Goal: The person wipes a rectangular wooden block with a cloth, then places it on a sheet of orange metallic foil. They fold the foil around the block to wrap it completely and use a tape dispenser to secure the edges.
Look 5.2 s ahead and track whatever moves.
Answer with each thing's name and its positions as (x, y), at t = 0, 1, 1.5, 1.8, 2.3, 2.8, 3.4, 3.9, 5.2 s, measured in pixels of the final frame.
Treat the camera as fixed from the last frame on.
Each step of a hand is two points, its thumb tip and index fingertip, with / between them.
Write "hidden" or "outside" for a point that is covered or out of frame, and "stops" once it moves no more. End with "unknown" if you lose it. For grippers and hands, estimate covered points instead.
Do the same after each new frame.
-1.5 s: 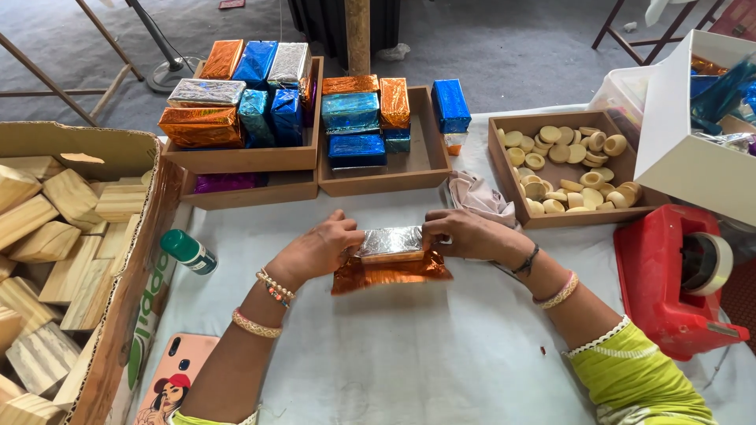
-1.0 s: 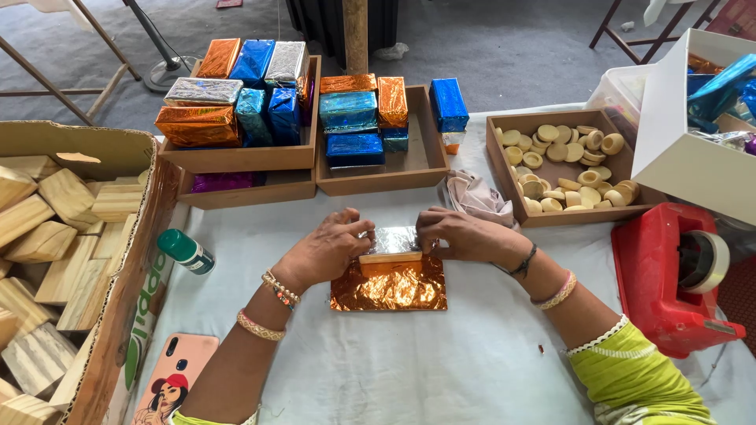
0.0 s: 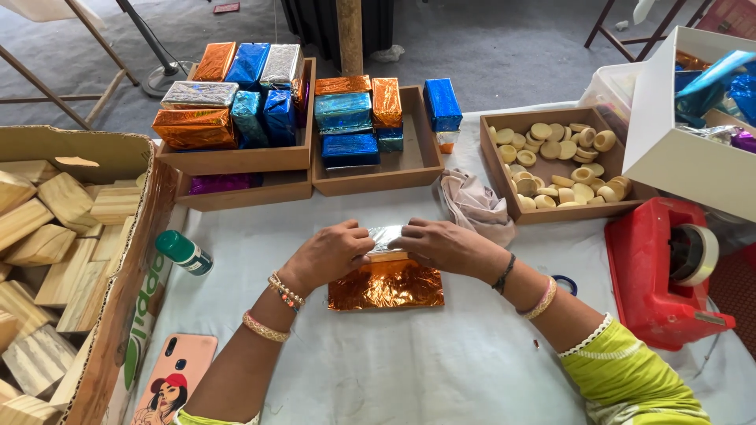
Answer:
orange and silver foil sheet: (385, 276) (367, 249) (375, 253) (375, 248) (386, 243) (391, 244) (390, 245) (390, 244) (376, 248)
left hand: (369, 260)/(362, 253) (376, 296)/(375, 288) (375, 234)/(368, 227) (373, 234)/(368, 227) (373, 231)/(377, 228) (382, 253)/(375, 230) (371, 242)/(376, 228) stops
right hand: (409, 258)/(400, 248) (408, 264)/(372, 251) (392, 272)/(395, 245) (404, 243)/(403, 232) (413, 232)/(408, 225) (419, 226)/(416, 219) (425, 236)/(424, 215) (415, 228)/(415, 210) (400, 252)/(390, 227)

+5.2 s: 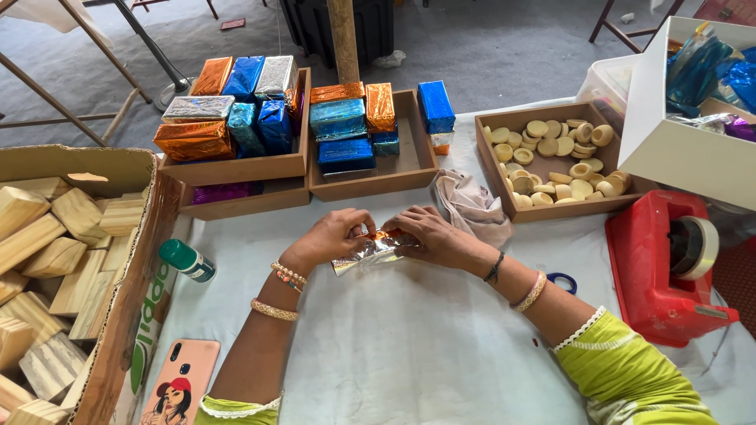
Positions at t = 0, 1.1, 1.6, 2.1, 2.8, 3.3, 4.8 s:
left hand: (367, 243)/(370, 231) (367, 242)/(368, 233) (371, 240)/(370, 233) (363, 238)/(363, 233) (351, 242)/(358, 232) (328, 230)/(338, 225) (380, 255)/(371, 234)

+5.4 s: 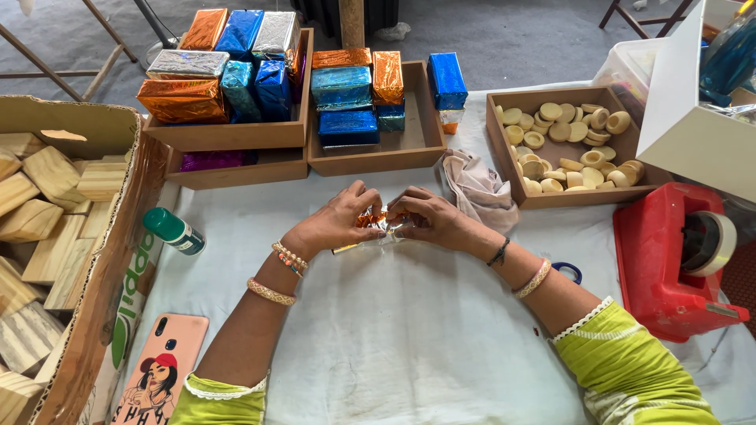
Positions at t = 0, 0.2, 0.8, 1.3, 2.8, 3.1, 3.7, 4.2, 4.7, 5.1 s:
orange and silver foil sheet: (379, 227) (379, 226) (381, 226) (383, 227) (388, 250) (388, 246) (388, 240) stops
left hand: (385, 239)/(374, 214) (386, 237)/(375, 212) (386, 236)/(377, 212) (387, 238)/(376, 214) (370, 239)/(382, 206) stops
right hand: (397, 234)/(388, 218) (398, 233)/(390, 216) (398, 234)/(392, 215) (400, 235)/(392, 215) (412, 239)/(395, 207) (412, 230)/(405, 192) (431, 207)/(418, 183) (434, 202)/(421, 182) (434, 190)/(428, 178) (415, 195)/(409, 190)

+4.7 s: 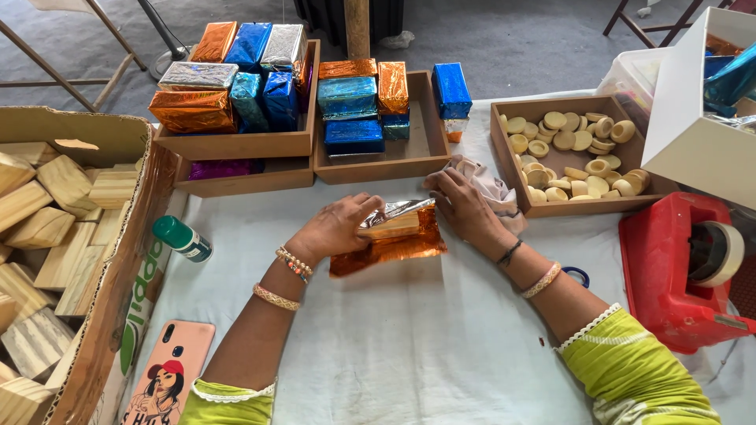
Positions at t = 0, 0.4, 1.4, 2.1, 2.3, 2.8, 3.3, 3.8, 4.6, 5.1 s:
rectangular wooden block: (392, 226) (392, 227) (390, 231) (388, 233) (389, 233) (384, 234) (387, 234) (381, 235) stops
left hand: (368, 240)/(380, 212) (368, 241)/(381, 213) (380, 232)/(378, 213) (376, 228)/(369, 225) (374, 229)/(366, 228) (369, 233)/(354, 230) (375, 271)/(363, 257) (388, 303)/(375, 282) (402, 285)/(395, 280) (408, 280)/(394, 276)
right hand: (435, 197)/(430, 185) (416, 202)/(411, 197) (410, 221)/(404, 210) (407, 230)/(401, 218) (413, 234)/(401, 222) (413, 235)/(406, 229) (411, 235)/(410, 231) (410, 237)/(408, 229) (404, 236)/(403, 227) (406, 236)/(402, 227)

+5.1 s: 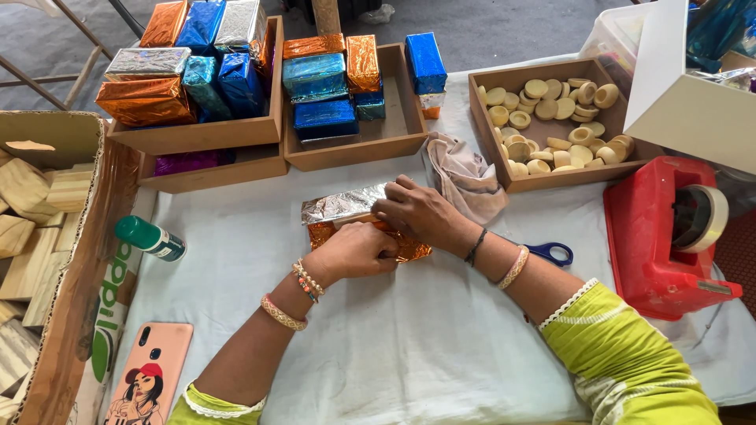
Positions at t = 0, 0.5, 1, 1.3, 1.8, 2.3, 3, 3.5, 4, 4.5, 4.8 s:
orange and silver foil sheet: (360, 220) (359, 219) (357, 219) (356, 218) (356, 219) (369, 239) stops
left hand: (392, 265)/(378, 262) (398, 262)/(380, 262) (400, 263)/(383, 263) (402, 261)/(387, 260) (403, 257)/(392, 256) (358, 213)/(348, 202) (333, 223)/(318, 222) (355, 221)/(352, 211) (358, 223)/(371, 215) (355, 228)/(370, 221) (352, 227)/(369, 221)
right hand: (387, 220)/(382, 211) (384, 219)/(381, 210) (385, 220)/(380, 211) (385, 221)/(379, 211) (381, 221)/(378, 211) (383, 222)/(379, 212) (389, 222)/(384, 215) (389, 223)/(386, 216) (392, 223)/(387, 213) (528, 233)/(541, 227) (714, 263)/(726, 263)

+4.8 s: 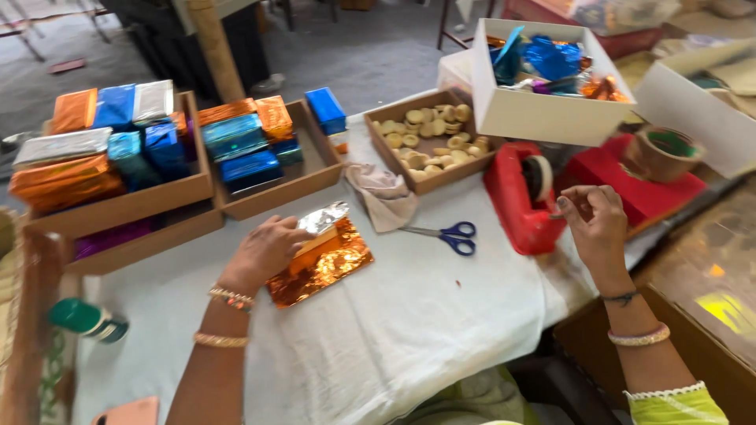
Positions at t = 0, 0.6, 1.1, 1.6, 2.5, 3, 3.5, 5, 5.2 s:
piece of clear tape: hidden (551, 201) (562, 203) (567, 220) (487, 257) (336, 222) hidden hidden hidden
left hand: (303, 247)/(317, 239) (302, 248)/(314, 238) (298, 245)/(313, 236) (304, 245)/(315, 236) (305, 244)/(317, 235) (307, 242)/(318, 234) (308, 242)/(318, 234) (304, 232)/(306, 221) (314, 247)/(310, 236)
right hand: (561, 200)/(567, 197) (558, 203)/(558, 204) (564, 209)/(569, 209) (566, 230)/(586, 222) (496, 244)/(498, 242) (336, 223)/(339, 221) (326, 227)/(334, 223) (359, 259)/(346, 246) (351, 247)/(346, 240)

